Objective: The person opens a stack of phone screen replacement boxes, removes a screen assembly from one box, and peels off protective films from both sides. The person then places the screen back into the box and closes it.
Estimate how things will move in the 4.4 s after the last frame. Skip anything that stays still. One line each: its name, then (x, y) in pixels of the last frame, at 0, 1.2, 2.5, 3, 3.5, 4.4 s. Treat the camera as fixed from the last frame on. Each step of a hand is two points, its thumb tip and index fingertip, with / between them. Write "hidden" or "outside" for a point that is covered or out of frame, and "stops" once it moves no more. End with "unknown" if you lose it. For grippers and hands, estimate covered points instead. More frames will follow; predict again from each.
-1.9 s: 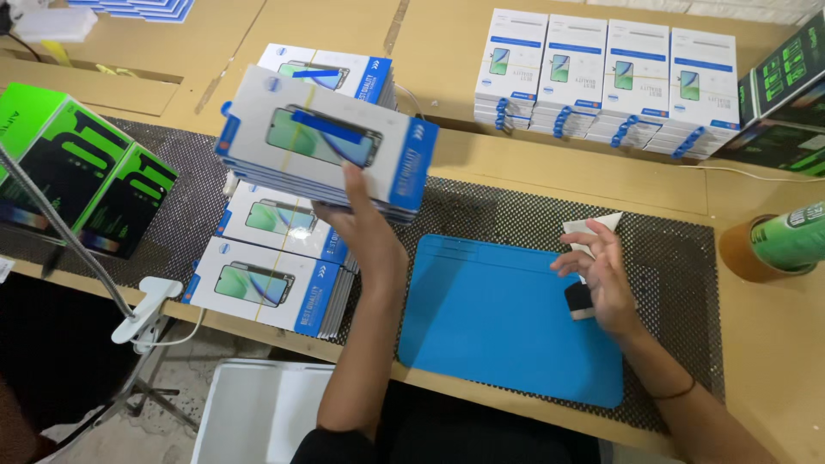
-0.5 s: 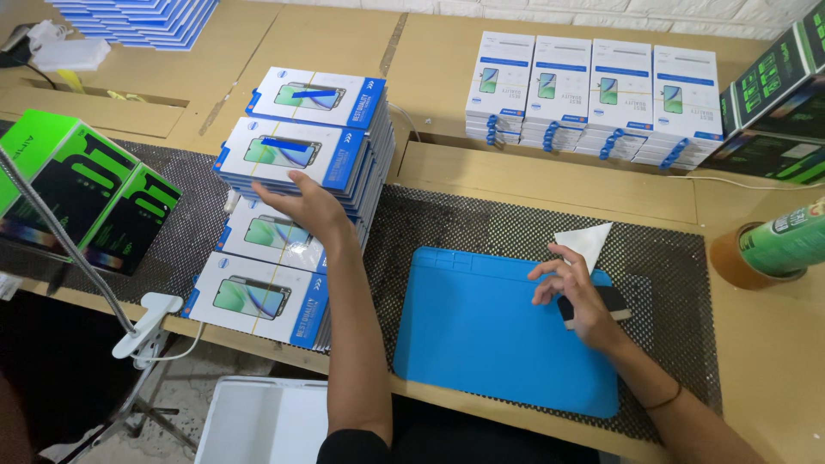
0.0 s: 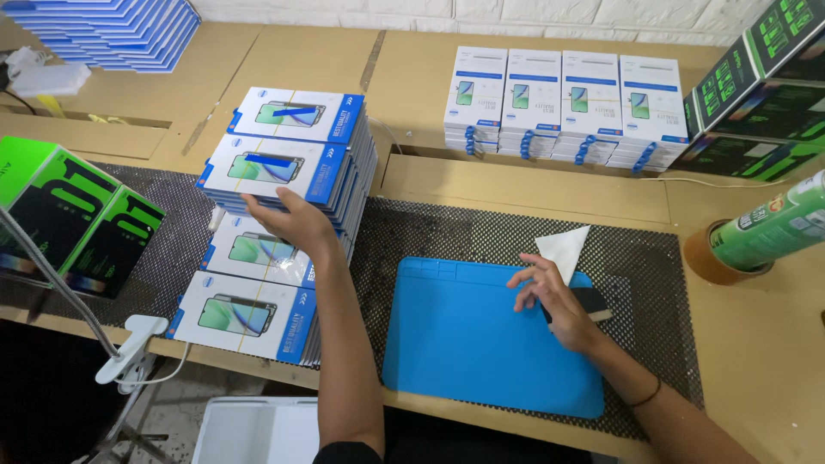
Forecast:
left hand: (279, 199)/(249, 203) (604, 331)/(599, 326) unknown
right hand: (544, 289)/(523, 265) (516, 322)/(513, 316) (512, 327)/(503, 325) (505, 325)/(500, 322) (508, 331)/(501, 327) (510, 329)/(512, 330)

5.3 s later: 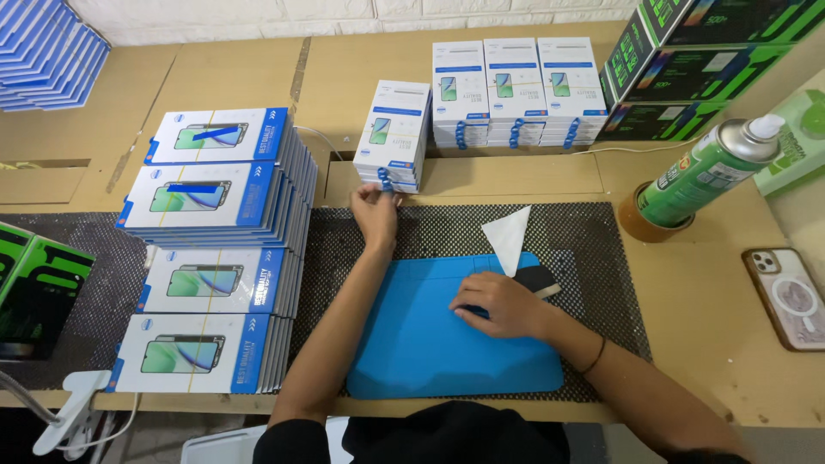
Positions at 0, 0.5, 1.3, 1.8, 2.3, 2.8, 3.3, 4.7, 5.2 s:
stack of white-and-blue screen boxes: (392, 131) (387, 137) (445, 148) (566, 238) (529, 246) (483, 278) (460, 310) (466, 294) (485, 249)
white-and-blue screen box with flip lid: hidden hidden hidden hidden (550, 267) (505, 283) (478, 314) (481, 300) (495, 279)
yellow rubber band: hidden hidden hidden hidden (527, 244) (491, 244) (450, 271) (489, 257) (509, 302)
left hand: (387, 192)/(376, 189) (370, 151)/(356, 183) (419, 171)/(387, 170) (512, 256)/(505, 227) (499, 243)/(507, 233) (466, 228)/(411, 241) (435, 259)/(385, 249) (427, 216)/(435, 193) (477, 307)/(444, 228)
right hand: (455, 317)/(458, 318) (453, 318)/(456, 318) (484, 255)/(527, 222) (580, 270)/(580, 230) (541, 287)/(523, 259) (501, 302)/(483, 275) (473, 336)/(455, 318) (473, 325)/(460, 295) (470, 304)/(471, 289)

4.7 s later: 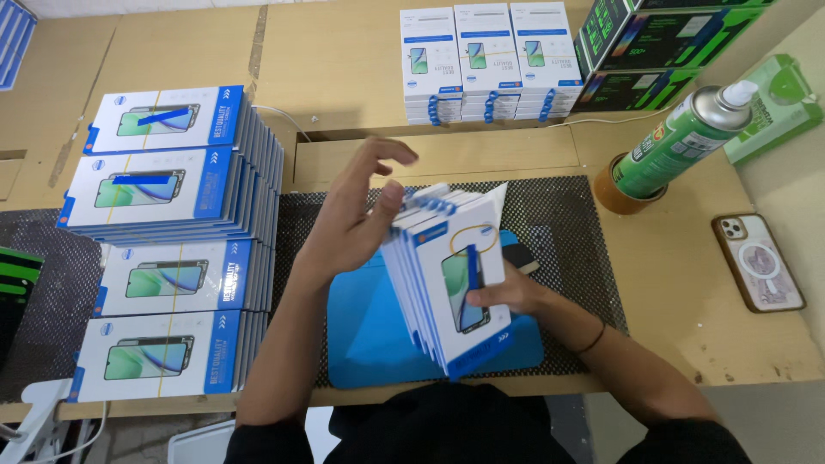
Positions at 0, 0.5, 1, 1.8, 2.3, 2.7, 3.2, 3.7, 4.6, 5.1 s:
stack of white-and-blue screen boxes: (451, 281) (471, 234) (475, 235) (467, 178) (508, 160) stops
white-and-blue screen box with flip lid: (467, 284) (479, 261) (477, 266) (468, 178) (509, 151) (500, 152) (506, 153) (504, 154) (500, 152) (508, 154)
yellow rubber band: (473, 238) (495, 283) (483, 294) (505, 180) (519, 108) (512, 110) stops
left hand: (406, 201)/(414, 174) (463, 291)/(425, 211) (467, 299)/(428, 219) (483, 237)/(441, 187) (519, 182)/(490, 199) (569, 237)/(558, 205) (657, 328)/(640, 325) (491, 260)/(479, 263) (393, 249)/(388, 249) (426, 282)/(415, 263)
right hand: (459, 309)/(445, 279) (455, 287)/(455, 271) (473, 310)/(459, 263) (484, 243)/(480, 202) (516, 184)/(514, 212) (516, 199)/(518, 208) (513, 182)/(514, 208) (522, 181)/(520, 216) (517, 185)/(513, 202) (528, 185)/(532, 212)

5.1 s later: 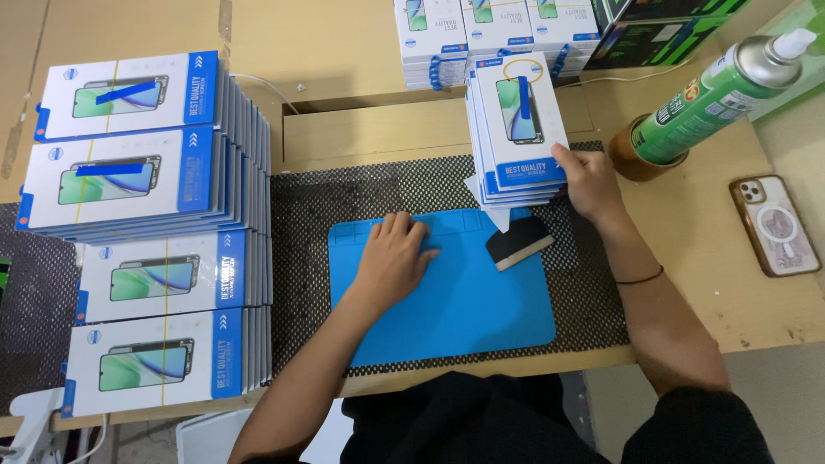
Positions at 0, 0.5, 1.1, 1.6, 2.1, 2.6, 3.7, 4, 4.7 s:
white-and-blue screen box with flip lid: (521, 120) (528, 119) (429, 175) (424, 200) (420, 203) (419, 204) stops
yellow rubber band: (523, 71) (526, 70) (420, 125) (425, 152) (420, 157) (416, 156) hidden hidden hidden
left hand: (434, 263)/(422, 243) (427, 264)/(412, 226) (413, 224)/(401, 192) (424, 234)/(392, 212) (426, 294)/(412, 230) (432, 272)/(413, 229) (390, 185)/(371, 153) (386, 181)/(367, 157) (395, 187)/(383, 170)
right hand: (544, 154)/(547, 183) (563, 148)/(571, 179) (461, 257)/(467, 217) (461, 267)/(453, 236) (463, 265)/(454, 244) (465, 256)/(459, 231) (454, 283)/(457, 277) (454, 280)/(448, 271) (454, 271)/(444, 264)

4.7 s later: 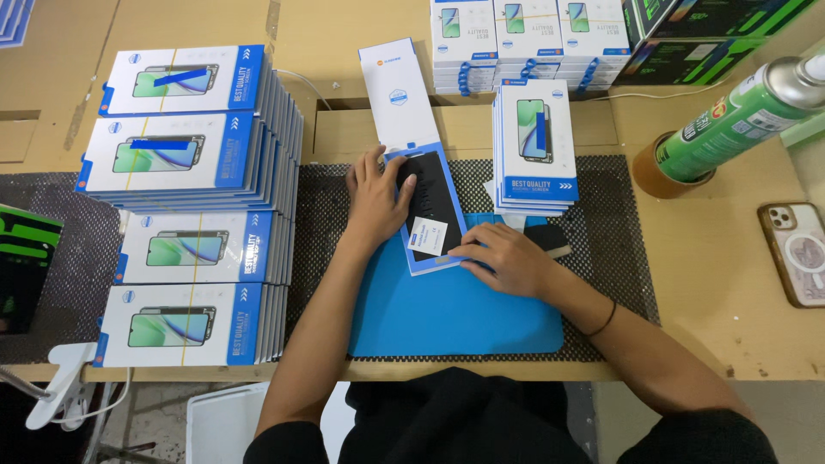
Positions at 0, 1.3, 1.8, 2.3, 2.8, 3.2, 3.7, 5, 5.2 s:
white-and-blue screen box with flip lid: (432, 206) (431, 209) (433, 210) (430, 210) (429, 208) (432, 209) (415, 147) stops
black foam insert with white label: (432, 204) (430, 205) (420, 197) (380, 163) (338, 177) stops
black phone screen assembly: hidden hidden hidden (430, 209) (430, 209) (433, 208) (433, 188) (514, 233) (513, 236)
clear printed protective film: hidden hidden hidden (430, 209) (430, 209) (433, 208) (433, 188) (514, 233) (513, 236)
left hand: (416, 185)/(405, 168) (421, 186)/(407, 168) (417, 213)/(380, 153) (380, 212)/(360, 150) (426, 197)/(412, 166) (434, 156)/(414, 167) (415, 176)/(395, 131) (501, 304)/(502, 245) (501, 299)/(500, 244)
right hand: (465, 270)/(456, 262) (466, 273)/(455, 264) (467, 274)/(455, 262) (467, 273)/(454, 262) (463, 269)/(459, 262) (465, 268)/(467, 260) (474, 253)/(486, 271) (549, 200)/(545, 180) (545, 198)/(542, 182)

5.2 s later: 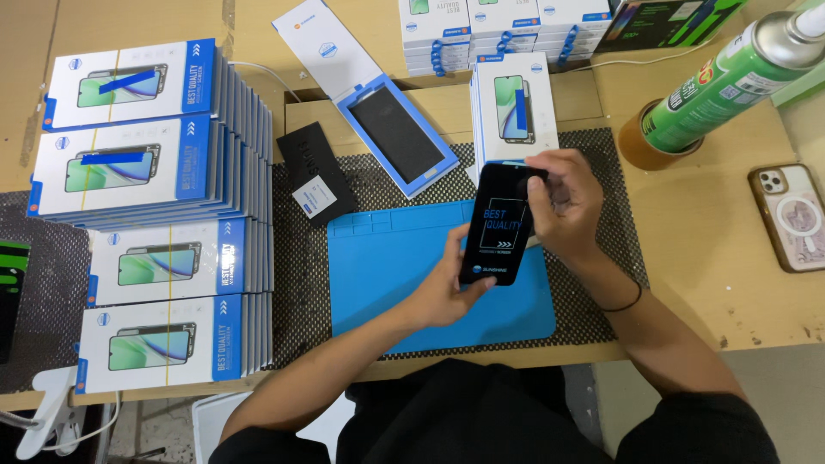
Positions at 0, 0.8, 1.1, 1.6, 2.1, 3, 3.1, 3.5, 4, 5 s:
black phone screen assembly: (500, 224) (403, 148) (411, 151) (417, 146) (443, 198) (466, 228) (462, 230) (449, 234) (444, 242) (451, 199)
clear printed protective film: (500, 224) (485, 219) (480, 230) (457, 256) (448, 198) (471, 206) (470, 206) (453, 211) (444, 218) (464, 217)
left hand: (493, 288)/(488, 231) (432, 228)/(376, 170) (435, 236)/(382, 174) (430, 225)/(401, 185) (388, 194)/(423, 212) (403, 217)/(425, 234) (402, 213)/(423, 232) (395, 206)/(418, 218) (384, 209)/(405, 216) (397, 193)/(421, 205)
right hand: (531, 181)/(527, 164) (561, 199)/(556, 203) (549, 230)/(545, 223) (492, 308)/(492, 298) (543, 178)/(541, 160) (541, 177)/(536, 191) (542, 178)/(537, 193) (536, 200)/(528, 207) (522, 219)/(515, 225) (533, 233)/(534, 218)

